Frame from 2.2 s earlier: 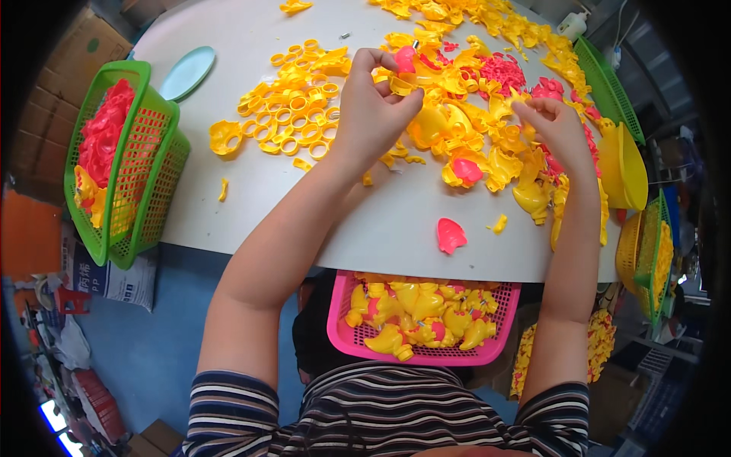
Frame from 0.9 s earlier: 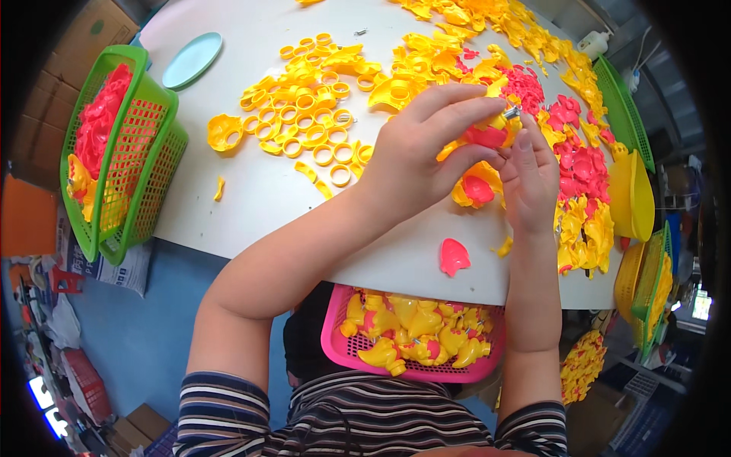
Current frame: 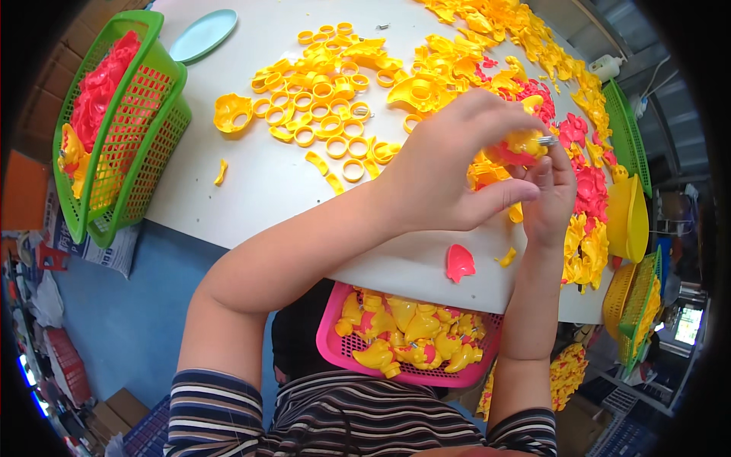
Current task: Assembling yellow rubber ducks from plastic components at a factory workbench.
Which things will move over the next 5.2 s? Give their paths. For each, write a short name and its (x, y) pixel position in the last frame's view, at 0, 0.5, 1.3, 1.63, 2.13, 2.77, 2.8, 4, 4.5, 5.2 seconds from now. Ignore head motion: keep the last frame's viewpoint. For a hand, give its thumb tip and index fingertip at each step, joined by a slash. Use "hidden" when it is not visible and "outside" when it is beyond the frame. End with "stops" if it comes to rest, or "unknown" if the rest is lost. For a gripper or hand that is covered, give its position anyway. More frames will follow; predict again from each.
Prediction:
yellow toy duck with red wings: (521, 142) (502, 128) (508, 125) (506, 143) (503, 152) (364, 15) (371, 19) (502, 131) (460, 337) (458, 340)
yellow plastic ring: hidden hidden hidden hidden hidden (403, 81) (396, 76) (526, 152) hidden hidden
left hand: (520, 181)/(539, 133) (512, 128)/(516, 103) (488, 102)/(476, 69) (498, 166)/(515, 119) (496, 149)/(502, 128) outside outside (512, 147)/(492, 102) (448, 345)/(469, 336) (432, 202)/(432, 178)
right hand: (539, 156)/(534, 119) (514, 157)/(526, 114) (540, 133)/(510, 123) (534, 130)/(503, 126) (485, 171)/(510, 121) (416, 90)/(420, 71) (398, 85)/(401, 68) (537, 120)/(520, 105) (567, 112)/(558, 109) (558, 120)/(549, 118)

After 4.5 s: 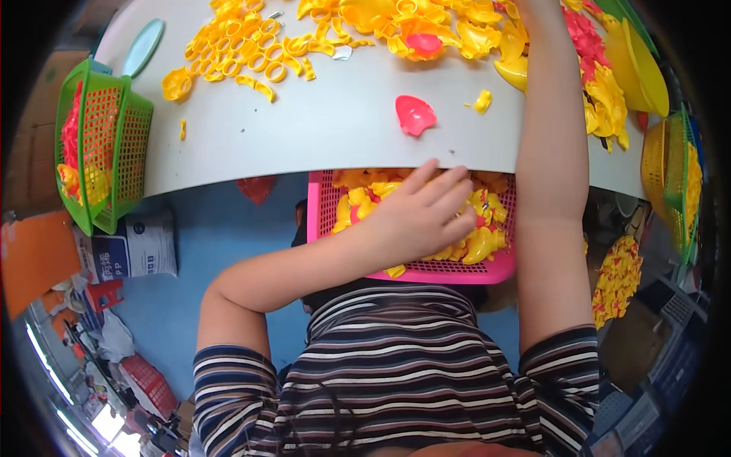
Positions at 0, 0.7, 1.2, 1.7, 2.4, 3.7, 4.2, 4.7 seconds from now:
left hand: (449, 226)/(468, 209) (326, 57)/(312, 37) outside outside outside outside outside outside

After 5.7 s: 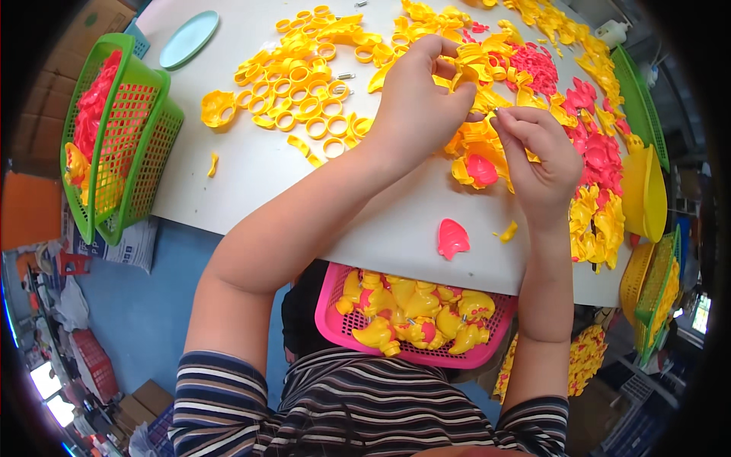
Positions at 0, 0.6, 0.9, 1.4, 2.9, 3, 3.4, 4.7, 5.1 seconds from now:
yellow duck body half: (464, 71) (477, 65) (485, 66) (482, 61) (472, 70) (469, 69) (471, 72) (419, 58) (428, 70)
small metal spring: (491, 114) (506, 113) (511, 119) (515, 114) hidden hidden (516, 100) (452, 60) (461, 72)
left hand: (476, 88)/(455, 56) (483, 83)/(469, 57) (491, 90)/(477, 64) (495, 95)/(480, 63) (509, 107)/(507, 94) (509, 108)/(508, 95) (489, 89)/(485, 66) (407, 29)/(413, 37) (421, 40)/(425, 49)
right hand: (505, 126)/(505, 116) (510, 122)/(511, 110) (511, 126)/(511, 119) (519, 124)/(520, 115) (517, 125)/(504, 113) (519, 122)/(503, 111) (542, 104)/(519, 96) (521, 81)/(522, 78) (584, 93)/(589, 91)

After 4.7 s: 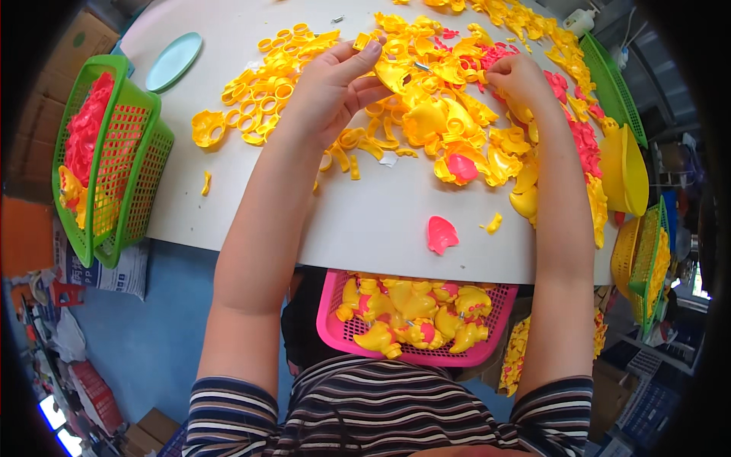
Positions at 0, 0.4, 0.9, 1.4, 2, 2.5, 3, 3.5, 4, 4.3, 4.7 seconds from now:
yellow duck body half: (391, 69) (400, 79) (421, 100) (448, 115) (447, 115) (420, 108) (417, 86) (435, 118) (432, 122) (433, 121) (450, 119)
small metal spring: (421, 67) (431, 78) (454, 94) hidden hidden hidden (452, 127) (448, 126) (443, 126) (448, 131) (427, 93)
red plastic duck wing: hidden hidden (537, 67) (463, 87) (450, 88) (424, 90) (438, 97) (435, 96) (425, 95) (428, 99) (454, 97)
left hand: (378, 43)/(384, 50) (392, 52)/(396, 60) (413, 74)/(385, 58) (445, 97)/(431, 86) (434, 83)/(438, 93) (423, 96)/(410, 90) (417, 91)/(407, 71) (420, 99)/(407, 77) (407, 100)/(400, 71) (412, 99)/(404, 74) (443, 94)/(427, 82)
right hand: (489, 79)/(491, 76) (552, 82)/(557, 80) (532, 67)/(531, 59) (474, 92)/(483, 86) (462, 91)/(470, 85) (440, 99)/(443, 88) (458, 105)/(447, 83) (445, 111)/(441, 87) (438, 108)/(436, 90) (446, 111)/(439, 89) (470, 103)/(462, 90)

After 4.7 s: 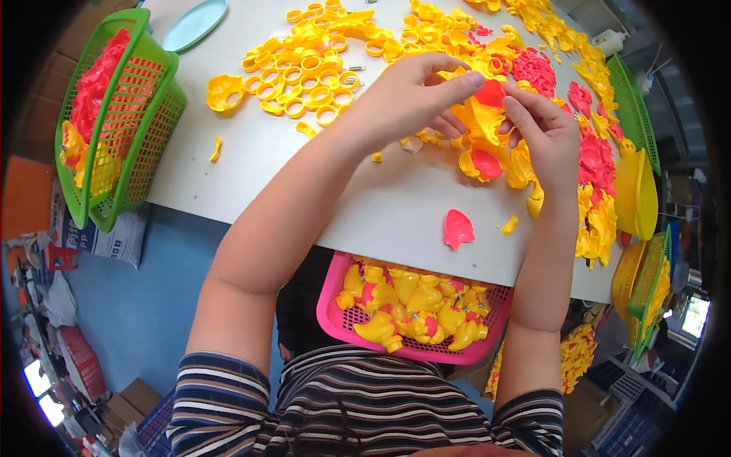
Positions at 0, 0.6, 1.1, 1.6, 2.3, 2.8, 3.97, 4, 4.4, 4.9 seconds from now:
yellow duck body half: (484, 114) (436, 47) (376, 27) (400, 39) (446, 53) (475, 69) (476, 94) (478, 89) (335, 0) outside
small metal spring: (464, 84) (433, 25) (376, 2) (395, 13) (437, 27) (462, 38) (461, 65) (463, 62) outside outside
red plastic duck wing: (490, 93) (408, 34) (362, 10) (379, 21) (422, 42) (451, 66) (452, 87) (452, 84) (321, 4) outside
small red plastic comb: hidden hidden hidden hidden hidden (503, 73) (479, 83) (482, 80) outside outside
yellow duck body half: hidden hidden hidden hidden hidden hidden hidden hidden (421, 21) (432, 5)
left hand: (484, 87)/(464, 74) (429, 58)/(432, 42) (379, 18)/(377, 22) (401, 27)/(398, 31) (447, 64)/(431, 32) (476, 97)/(462, 56) (479, 121)/(476, 98) (477, 116)/(474, 95) outside outside
right hand: (505, 102)/(498, 87) (553, 93)/(543, 88) (519, 73)/(520, 67) (507, 96)/(507, 85) (509, 98)/(511, 94) (515, 83)/(517, 69) (507, 97)/(490, 82) (514, 90)/(495, 75) (414, 30)/(418, 14) (456, 10)/(439, 3)

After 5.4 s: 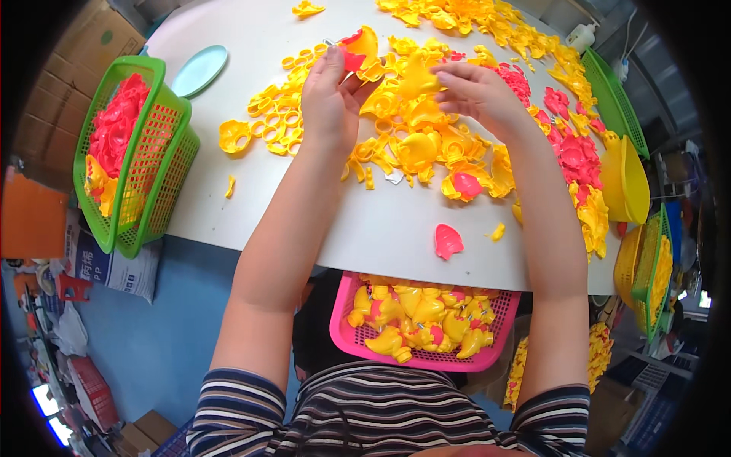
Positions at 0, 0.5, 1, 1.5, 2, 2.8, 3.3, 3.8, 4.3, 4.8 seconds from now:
yellow duck body half: (364, 50) (380, 52) (386, 50) (384, 57) (395, 58) (402, 57) (440, 90) (443, 92) (417, 75) (424, 79)
small metal spring: (330, 45) (347, 44) (352, 42) (354, 45) (363, 45) (371, 44) (452, 90) (454, 99) (418, 72) (410, 77)
red plastic duck wing: (352, 61) (372, 68) (376, 65) (379, 68) (387, 73) (396, 72) (450, 110) (452, 115) (429, 94) (429, 100)
small red plastic comb: (352, 37) (371, 41) (375, 39) (376, 44) (386, 47) (392, 46) (457, 70) (462, 76) (430, 56) (428, 61)
yellow duck body half: hidden hidden hidden hidden (482, 22) (494, 35) (489, 93) (487, 91) (518, 40) hidden
left hand: (333, 47)/(354, 46) (352, 49)/(371, 53) (356, 46)/(375, 51) (360, 49)/(376, 52) (372, 51)/(379, 54) (386, 53)/(388, 52) (455, 119)/(438, 75) (454, 123)/(445, 80) (439, 104)/(411, 61) (439, 112)/(416, 65)
right hand: (446, 69)/(436, 68) (447, 16)/(463, 6) (471, 40)/(474, 33) (466, 51)/(473, 37) (472, 38)/(488, 30) (503, 40)/(501, 35) (518, 101)/(489, 87) (511, 102)/(497, 91) (513, 41)/(520, 36) (584, 135)/(588, 129)

